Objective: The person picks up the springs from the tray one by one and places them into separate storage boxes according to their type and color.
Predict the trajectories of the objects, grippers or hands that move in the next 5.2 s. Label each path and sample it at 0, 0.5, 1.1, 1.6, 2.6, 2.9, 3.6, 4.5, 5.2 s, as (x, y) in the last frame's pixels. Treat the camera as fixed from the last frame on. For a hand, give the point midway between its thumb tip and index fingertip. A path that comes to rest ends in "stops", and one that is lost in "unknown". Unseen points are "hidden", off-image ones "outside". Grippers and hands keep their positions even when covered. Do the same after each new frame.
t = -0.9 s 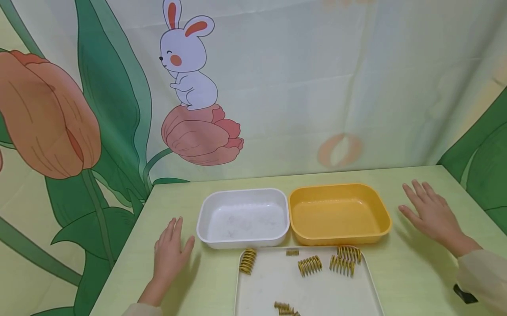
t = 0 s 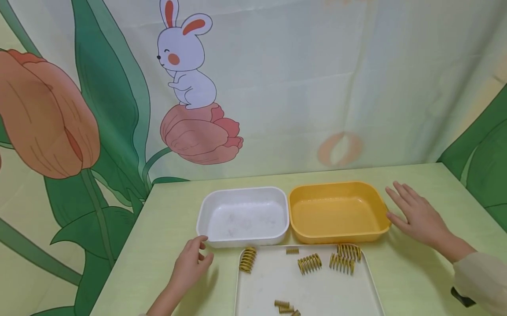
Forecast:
left hand: (210, 236) (227, 250) (234, 257) (235, 260) stops
right hand: (366, 196) (362, 203) (358, 211) (349, 221) (341, 233) (339, 237) (337, 243) stops

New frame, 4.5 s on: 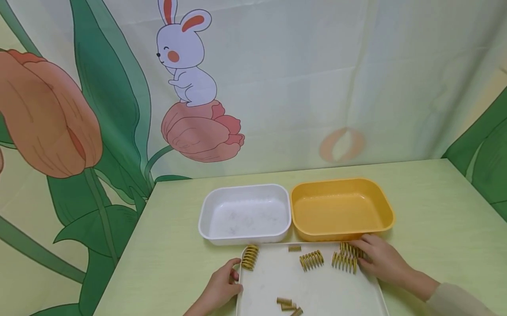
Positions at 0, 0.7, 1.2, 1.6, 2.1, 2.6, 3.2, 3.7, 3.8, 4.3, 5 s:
large yellow spring: (353, 250) (354, 252) (351, 244) (350, 242) (348, 233) (346, 223) (345, 215) (343, 211) stops
large yellow spring: (345, 262) (345, 262) (345, 254) stops
right hand: (336, 240) (337, 241) (338, 236) (337, 233) (333, 226) (333, 218) (332, 211) (329, 206) (329, 206) (329, 203) (326, 202)

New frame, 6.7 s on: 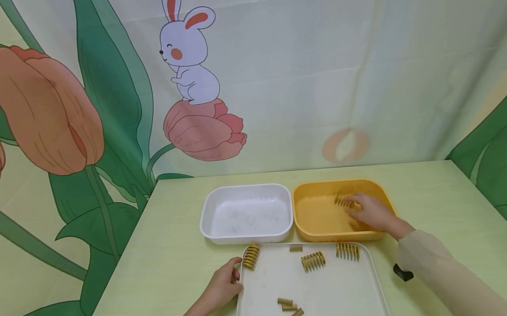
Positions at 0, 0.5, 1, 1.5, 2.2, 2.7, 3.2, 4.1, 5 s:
right hand: (331, 201) (333, 204) (333, 208) (335, 213) (334, 222) (333, 231) (333, 239) (334, 242) (330, 244)

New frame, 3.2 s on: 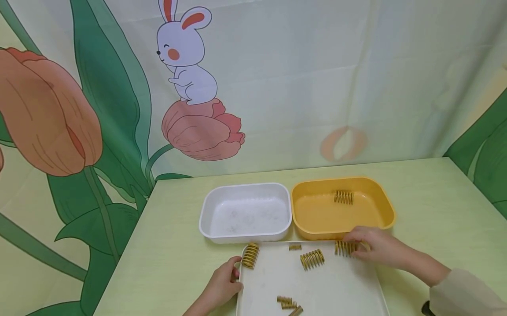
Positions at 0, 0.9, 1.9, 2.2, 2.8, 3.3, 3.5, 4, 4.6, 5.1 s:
large yellow spring: (346, 249) (346, 249) (345, 253) (343, 254) (342, 249) (340, 241) (340, 236) (339, 228) (339, 220) (338, 216)
right hand: (332, 237) (333, 240) (329, 242) (328, 243) (327, 237) (327, 231) (327, 227) (326, 221) (326, 215) (324, 210)

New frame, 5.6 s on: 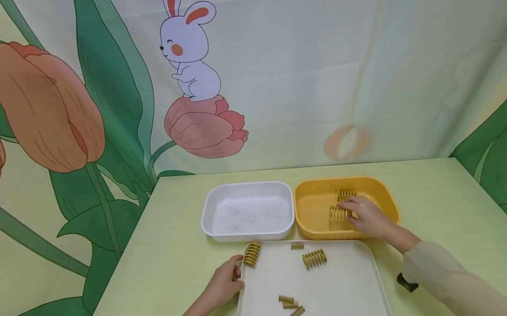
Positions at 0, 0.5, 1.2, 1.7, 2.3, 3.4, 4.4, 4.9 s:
large yellow spring: (341, 212) (342, 211) (341, 212) (339, 213) (337, 214) (333, 228) stops
right hand: (326, 206) (327, 204) (326, 203) (325, 204) (323, 205) (318, 206) (309, 213) (305, 217)

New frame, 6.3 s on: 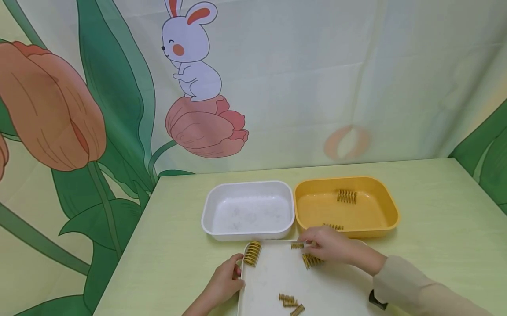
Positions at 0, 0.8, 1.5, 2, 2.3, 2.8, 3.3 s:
small yellow spring: (297, 246) (297, 246) (295, 250) (294, 253) (293, 253) (291, 253) (286, 251)
right hand: (290, 238) (284, 240) (283, 241) (285, 242) (285, 242) (282, 242) (278, 241)

